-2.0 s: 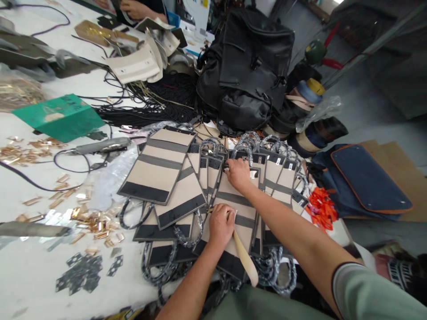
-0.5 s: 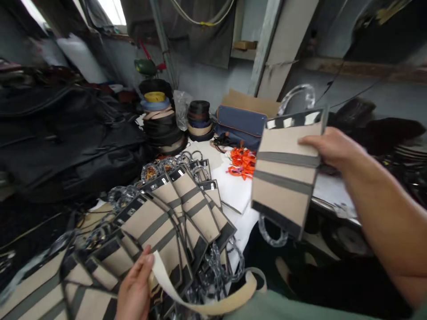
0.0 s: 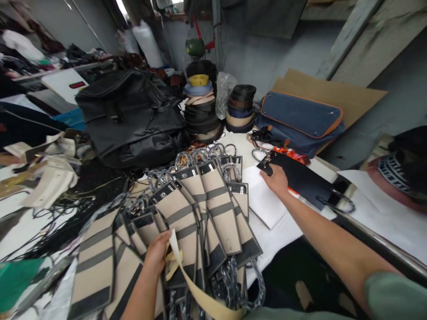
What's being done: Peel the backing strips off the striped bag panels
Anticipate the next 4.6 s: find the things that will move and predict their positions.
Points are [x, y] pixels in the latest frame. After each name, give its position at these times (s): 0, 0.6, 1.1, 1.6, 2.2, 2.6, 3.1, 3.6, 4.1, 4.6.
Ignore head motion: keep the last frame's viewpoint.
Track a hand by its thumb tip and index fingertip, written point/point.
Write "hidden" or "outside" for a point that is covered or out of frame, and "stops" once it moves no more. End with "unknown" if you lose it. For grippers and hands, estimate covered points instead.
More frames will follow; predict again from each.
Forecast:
cream tape strip: [195, 290] [183, 272] [190, 265] [230, 251] [215, 282] [180, 264] outside outside [205, 309] [203, 300]
striped bag panel: [392, 223] outside stops
striped bag panel: [179, 233] [179, 233] [190, 212] [231, 210] [215, 212] stops
left hand: [173, 233]/[171, 233] [172, 222]/[170, 222] [170, 210]/[165, 213] [211, 201]/[208, 203] [171, 211]/[173, 213] [156, 251]/[155, 237] unknown

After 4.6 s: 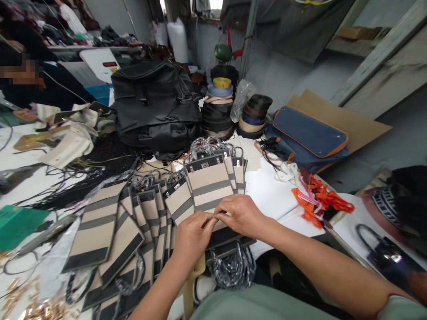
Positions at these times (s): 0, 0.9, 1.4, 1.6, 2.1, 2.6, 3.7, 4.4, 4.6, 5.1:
cream tape strip: [200, 262] [208, 242] [208, 243] [207, 241] [202, 242] [217, 208] [205, 227] [190, 226] [203, 204] [197, 211]
left hand: [215, 219]/[217, 222] [215, 208]/[219, 204] [216, 206]/[218, 203] [215, 203]/[213, 208] [212, 204]/[212, 202] [214, 207]/[216, 209] [200, 199]/[203, 209] [197, 201]/[196, 207] [200, 204]/[201, 208] [201, 207]/[201, 210]
right hand: [217, 217]/[216, 218] [217, 161]/[215, 162] [218, 156]/[219, 156] [222, 153]/[222, 154] [214, 199]/[215, 200] [209, 174]/[211, 178] [202, 198]/[199, 195] [197, 198]/[197, 199] [195, 181]/[195, 184] [188, 165]/[188, 163]

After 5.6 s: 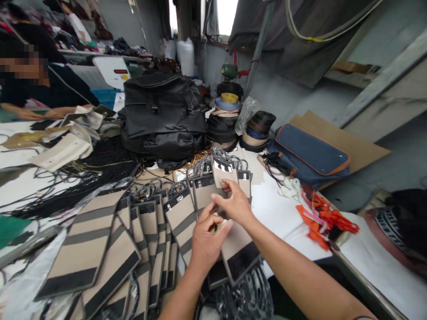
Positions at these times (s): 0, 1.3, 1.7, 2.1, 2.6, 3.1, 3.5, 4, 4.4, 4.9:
cream tape strip: hidden [229, 256] [224, 258] [220, 251] [220, 241] [222, 240] [217, 258] [217, 262] [215, 268] [213, 265]
striped bag panel: [234, 218] [290, 213] stops
left hand: [230, 224]/[228, 228] [228, 221]/[229, 213] [221, 221]/[223, 223] [222, 218]/[224, 223] [218, 212]/[217, 224] [216, 212]/[215, 219] [217, 220]/[217, 220] [218, 222]/[219, 227] [217, 228]/[217, 226] [214, 224]/[213, 229]
right hand: [217, 196]/[222, 183] [234, 217]/[232, 217] [225, 219]/[224, 219] [226, 178]/[225, 180] [228, 172]/[229, 171] [218, 216]/[217, 214] [219, 216]/[215, 213] [212, 183]/[211, 185] [213, 180]/[212, 175] [211, 204]/[208, 199]

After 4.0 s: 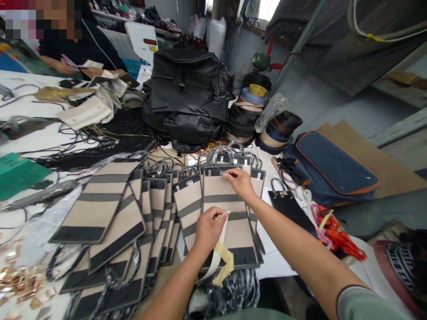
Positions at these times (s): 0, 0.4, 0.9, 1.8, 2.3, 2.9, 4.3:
cream tape strip: [221, 252] [216, 257] [217, 254] [213, 253] [205, 228] [208, 231] outside
striped bag panel: [228, 217] [228, 217] [228, 217] [228, 217] [228, 217] [230, 224] [296, 224]
left hand: [227, 214]/[227, 219] [223, 219]/[223, 217] [224, 215]/[221, 220] [216, 217]/[216, 221] [209, 195]/[208, 200] [216, 189]/[217, 190] [249, 269]/[238, 237]
right hand: [227, 174]/[225, 176] [227, 171]/[227, 166] [226, 195]/[222, 189] [217, 179]/[215, 181] [208, 170]/[209, 169] [222, 176]/[226, 168] [253, 258]/[246, 258]

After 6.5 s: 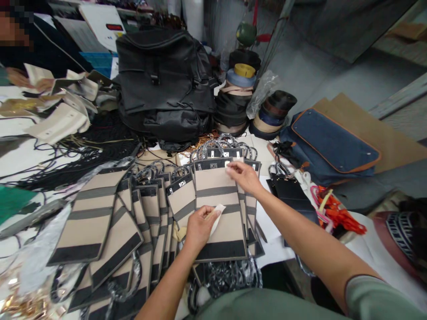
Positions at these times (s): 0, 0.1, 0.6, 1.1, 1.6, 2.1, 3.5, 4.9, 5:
cream tape strip: [216, 220] [214, 220] [216, 210] [205, 222] [200, 224] [203, 216] [192, 214] [230, 245] [231, 240]
striped bag panel: [220, 210] [220, 210] [220, 210] [220, 210] [220, 210] [220, 210] [221, 211] [304, 215] [301, 206]
left hand: [220, 211]/[217, 216] [219, 210]/[215, 216] [218, 212]/[215, 218] [209, 205]/[207, 214] [204, 203]/[203, 212] [209, 211]/[205, 200] [196, 194]/[196, 198] [236, 221]/[227, 233] [234, 220]/[227, 232]
right hand: [229, 171]/[227, 169] [222, 195]/[220, 191] [220, 202]/[222, 203] [213, 165]/[214, 167] [216, 169]/[216, 165] [209, 207]/[208, 207] [205, 149]/[205, 152] [309, 195]/[308, 187] [271, 214]/[266, 202]

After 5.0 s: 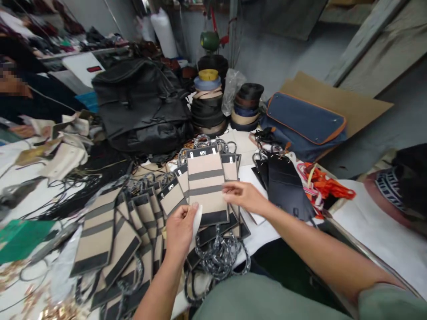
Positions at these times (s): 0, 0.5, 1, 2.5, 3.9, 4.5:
cream tape strip: [197, 222] [187, 217] [148, 219] [181, 213] [167, 216] [168, 214]
left hand: [197, 205]/[195, 217] [190, 212]/[190, 207] [189, 207]/[191, 208] [180, 204]/[179, 219] [198, 207]/[199, 212] [198, 206]/[199, 211]
right hand: [231, 195]/[229, 186] [191, 209]/[191, 203] [192, 204]/[191, 204] [191, 185]/[191, 180] [198, 155]/[200, 157] [201, 153]/[203, 153]

